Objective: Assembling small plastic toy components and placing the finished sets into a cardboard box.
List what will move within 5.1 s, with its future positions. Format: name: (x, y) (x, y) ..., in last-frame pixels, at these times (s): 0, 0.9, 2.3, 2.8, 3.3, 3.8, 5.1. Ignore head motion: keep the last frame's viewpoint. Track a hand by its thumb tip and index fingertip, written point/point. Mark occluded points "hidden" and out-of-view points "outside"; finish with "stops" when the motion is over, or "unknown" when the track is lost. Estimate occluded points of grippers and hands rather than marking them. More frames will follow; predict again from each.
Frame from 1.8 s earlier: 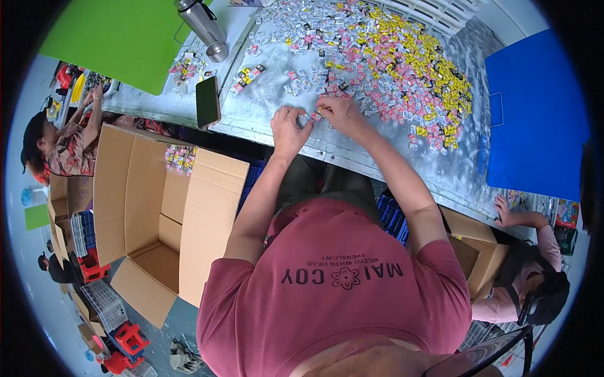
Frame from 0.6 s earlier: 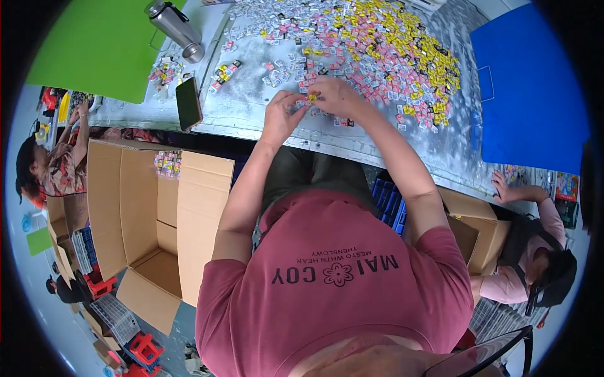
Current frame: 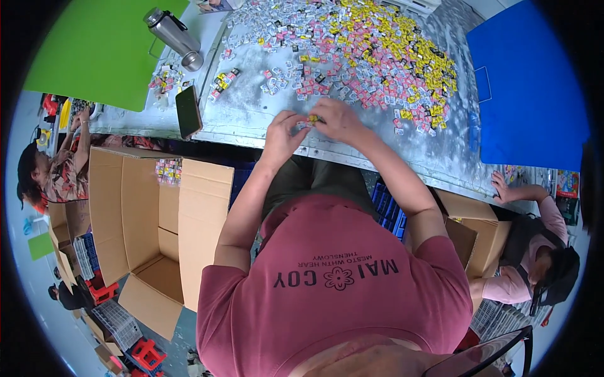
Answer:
strip of small plastic toy pieces: (305, 122) (291, 117) hidden (295, 116) (296, 117) (296, 117) (304, 104)
small yellow toy piece: (312, 118) (297, 114) hidden (297, 116) (298, 116) hidden hidden
left hand: (308, 130)/(306, 119) (293, 124)/(289, 109) unknown
right hand: (316, 123)/(312, 114) (326, 90)/(323, 84) (317, 115)/(316, 111) (317, 118)/(315, 112) (322, 86)/(319, 80) (301, 54)/(297, 49) (312, 42)/(309, 38)

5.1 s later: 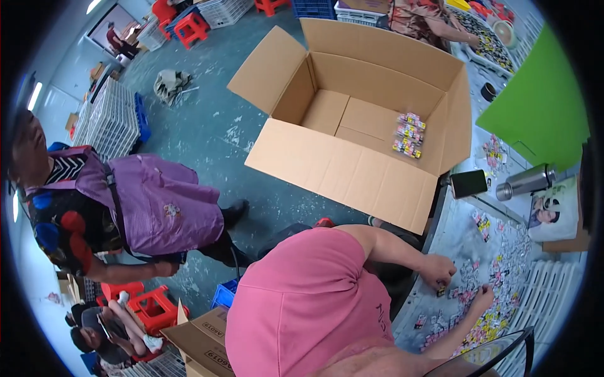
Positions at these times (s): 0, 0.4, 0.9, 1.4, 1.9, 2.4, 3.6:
small black toy piece: (484, 288) (470, 293) (438, 295) (443, 301) (440, 300) (449, 320) (444, 318)
right hand: (480, 288)/(485, 286) (463, 298)/(469, 294) (434, 297)/(443, 291) (438, 298)/(446, 295) (436, 300)/(443, 296) (448, 314)/(453, 315) (443, 312)/(446, 310)

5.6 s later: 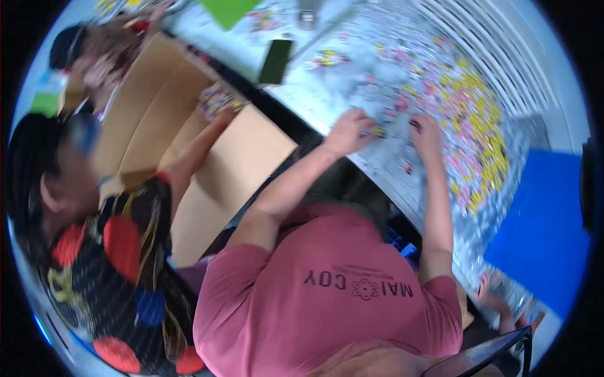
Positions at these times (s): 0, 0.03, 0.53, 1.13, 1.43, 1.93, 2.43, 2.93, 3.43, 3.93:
small black toy piece: (415, 124) (417, 126) (417, 122) (416, 121) (417, 122) (419, 121) (420, 119) (415, 119) (396, 131) (396, 131)
right hand: (412, 127)/(412, 119) (413, 127)/(413, 119) (414, 124)/(414, 116) (413, 123)/(413, 114) (413, 125)/(413, 116) (415, 123)/(414, 115) (415, 121)/(415, 112) (413, 123)/(412, 111) (398, 136)/(395, 123) (396, 137)/(393, 124)

